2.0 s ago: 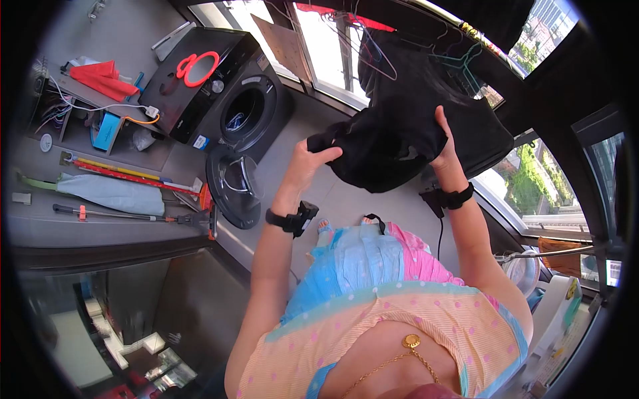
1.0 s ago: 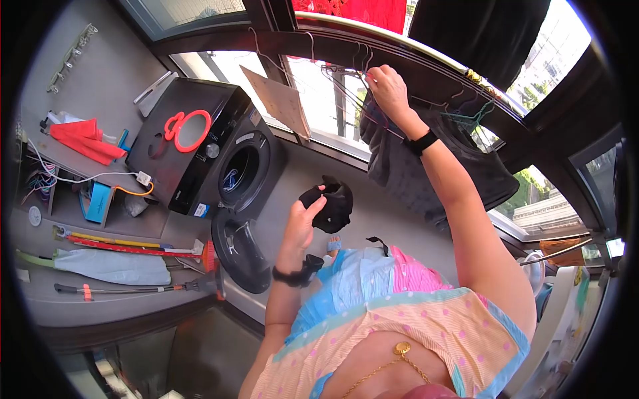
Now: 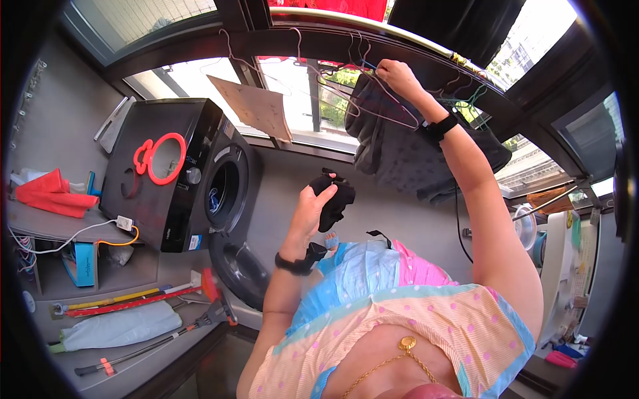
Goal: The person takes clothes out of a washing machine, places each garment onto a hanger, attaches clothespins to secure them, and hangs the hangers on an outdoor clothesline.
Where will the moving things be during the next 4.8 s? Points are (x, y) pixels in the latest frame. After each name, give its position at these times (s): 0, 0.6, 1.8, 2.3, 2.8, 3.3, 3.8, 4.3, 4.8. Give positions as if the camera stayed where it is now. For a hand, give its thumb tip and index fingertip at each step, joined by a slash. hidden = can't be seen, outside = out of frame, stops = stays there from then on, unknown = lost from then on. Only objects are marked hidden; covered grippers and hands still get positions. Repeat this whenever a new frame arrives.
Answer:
black underwear: (335, 198) (361, 148) (360, 118) (371, 162) (420, 189) (437, 201) (456, 211) (447, 211) (465, 209)
blue wire hanger: (379, 76) (391, 88) (429, 105) (435, 142) (429, 205) (458, 186) (451, 205) (446, 207) (457, 212)
left hand: (334, 186)/(335, 177) (367, 109)/(369, 107) (353, 73)/(359, 87) (355, 123)/(372, 127) (415, 161)/(422, 159) (405, 177)/(404, 176) (461, 209)/(460, 215) (432, 218)/(420, 229) (456, 210)/(453, 205)
right hand: (378, 70)/(379, 72) (375, 73)/(380, 77) (446, 104)/(444, 102) (475, 157)/(469, 150) (453, 185)/(446, 190) (485, 186)/(480, 187) (473, 201)/(467, 201) (470, 203)/(466, 201) (478, 199)/(471, 191)

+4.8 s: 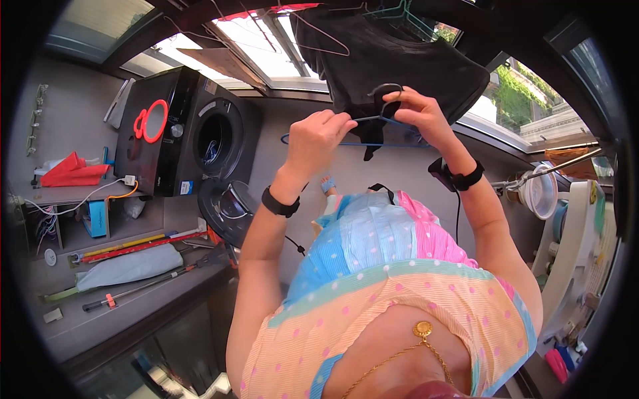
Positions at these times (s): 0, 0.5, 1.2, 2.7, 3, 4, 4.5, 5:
black underwear: (371, 125) (368, 119) (332, 147) (123, 280) (127, 279) (128, 277) (129, 282) (141, 312)
blue wire hanger: (364, 131) (350, 117) (325, 132) (124, 289) (128, 286) (130, 283) (131, 289) (138, 322)
metal clothespin: hidden hidden hidden hidden hidden hidden (86, 229) (113, 281)
left hand: (352, 125)/(346, 119) (309, 120)/(302, 119) (289, 147)/(281, 146) (122, 288)/(122, 291) (129, 294)/(129, 297) (131, 295)/(135, 296) (132, 304)/(134, 305) (132, 327)/(139, 331)
right hand: (395, 113)/(387, 103) (436, 98)/(422, 84) (385, 113)/(383, 86) (115, 263)/(115, 260) (86, 231)/(88, 230) (97, 220)/(97, 218) (81, 230)/(82, 230) (110, 282)/(113, 284)

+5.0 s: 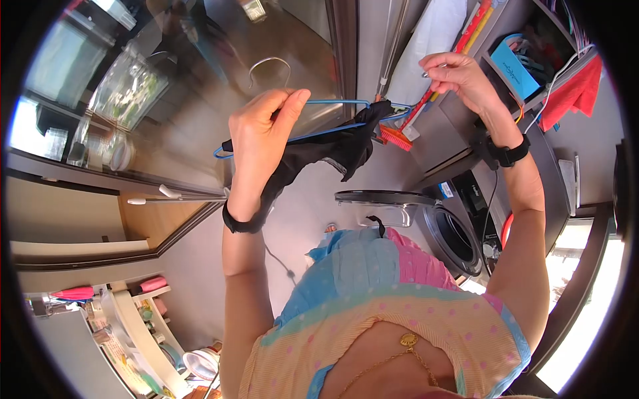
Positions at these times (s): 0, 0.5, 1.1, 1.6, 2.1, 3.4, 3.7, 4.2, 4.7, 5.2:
black underwear: (319, 152) (256, 188) (228, 218) (228, 218) (286, 190) (428, 131) (427, 127) (356, 176) (210, 237) (165, 314)
blue wire hanger: (308, 120) (242, 151) (215, 184) (217, 188) (279, 155) (416, 130) (413, 133) (356, 140) (220, 225) (159, 301)
metal clothespin: (429, 73) (336, 96) (281, 153) (284, 171) (341, 151) (454, 142) (456, 147) (437, 171) (285, 244) (187, 310)
metal clothespin: hidden hidden hidden hidden hidden hidden (524, 45) (385, 69) (186, 225) (139, 310)
left hand: (303, 94)/(293, 95) (233, 126)/(229, 131) (210, 162)/(202, 168) (212, 168)/(206, 172) (273, 137)/(266, 137) (405, 123)/(406, 120) (407, 130)/(407, 125) (403, 153)/(399, 148) (262, 229)/(253, 226) (170, 297)/(165, 299)
right hand: (432, 68)/(426, 66) (341, 97)/(331, 84) (283, 158)/(289, 147) (285, 164)/(294, 161) (367, 101)/(366, 89) (518, 60)/(517, 57) (527, 44)/(526, 42) (395, 54)/(383, 56) (183, 214)/(175, 198) (133, 304)/(123, 298)

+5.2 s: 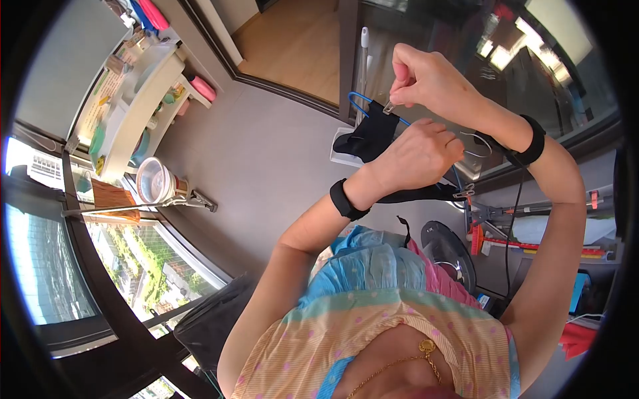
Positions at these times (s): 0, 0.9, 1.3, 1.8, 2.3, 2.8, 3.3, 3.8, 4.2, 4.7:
black underwear: (377, 145) (261, 129) (192, 144) (145, 153) (105, 126) (76, 124) (90, 138) (79, 140) (74, 144) (51, 141)
blue wire hanger: (409, 135) (201, 96) (141, 104) (87, 125) (71, 109) (56, 115) (65, 130) (52, 124) (50, 127) (35, 121)
metal clothespin: (465, 193) (254, 62) (168, 75) (103, 103) (82, 88) (61, 98) (62, 112) (47, 127) (42, 134) (30, 124)
metal clothespin: (389, 106) (157, 108) (106, 135) (66, 147) (58, 122) (48, 129) (62, 143) (55, 121) (52, 122) (35, 118)
left hand: (454, 160)/(448, 153) (206, 67)/(201, 72) (129, 102)/(128, 105) (81, 125)/(81, 127) (64, 151)/(63, 152) (61, 162)/(60, 165) (54, 132)/(57, 134) (55, 126)/(57, 125) (52, 129)/(53, 129) (59, 161)/(56, 162)
right hand: (397, 93)/(412, 78) (273, 52)/(268, 55) (189, 65)/(189, 74) (114, 89)/(115, 97) (85, 78)/(85, 86) (64, 90)/(65, 95) (61, 105)/(63, 108) (64, 112)/(64, 115) (64, 122)/(65, 125) (42, 119)/(43, 123)

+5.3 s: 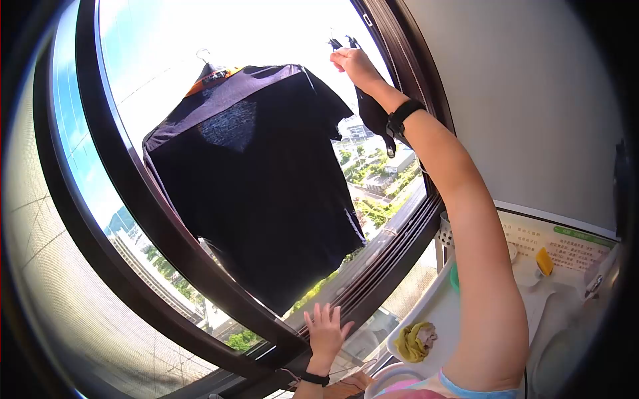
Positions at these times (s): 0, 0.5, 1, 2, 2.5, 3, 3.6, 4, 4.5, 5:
black underwear: (373, 110) (365, 71) (360, 69) (366, 80) (366, 80) hidden hidden hidden hidden hidden
blue wire hanger: (342, 45) (338, 34) (345, 31) (338, 39) hidden hidden hidden hidden hidden hidden
metal clothespin: (332, 42) (322, 32) (322, 36) (321, 43) hidden hidden hidden hidden hidden hidden
left hand: (353, 324)/(337, 308) (349, 319)/(333, 305) (348, 318)/(337, 307) (352, 321)/(338, 310) outside unknown
right hand: (330, 56)/(334, 65) (314, 39)/(317, 41) (316, 33)/(316, 33) (329, 76)/(326, 74) (347, 371)/(340, 369) unknown

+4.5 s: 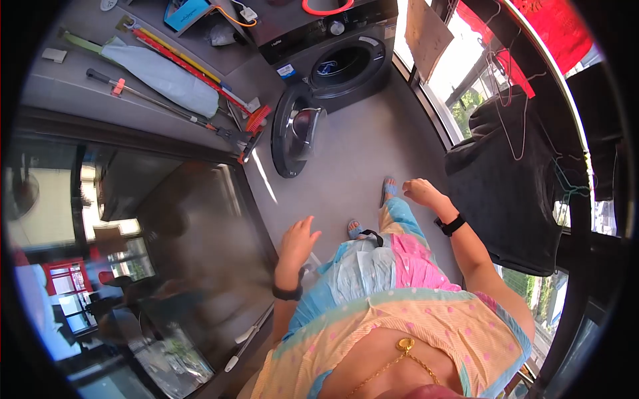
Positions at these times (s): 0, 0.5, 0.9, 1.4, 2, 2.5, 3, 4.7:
blue underwear with white trim: (327, 67) hidden hidden hidden (350, 78) (359, 63) (326, 118) (390, 163)
left hand: (318, 234)/(310, 218) (344, 164)/(337, 156) (353, 191)/(340, 183) (353, 196)/(336, 186) (354, 168)/(344, 163) (347, 74)/(346, 69) (292, 90)/(294, 83) (357, 125)/(380, 126)
right hand: (405, 195)/(405, 190) (360, 118)/(360, 118) (337, 84)/(336, 83) (330, 82)/(331, 82) (358, 78)/(356, 80) (392, 22)/(383, 24) (379, 98)/(379, 96) (423, 165)/(415, 167)

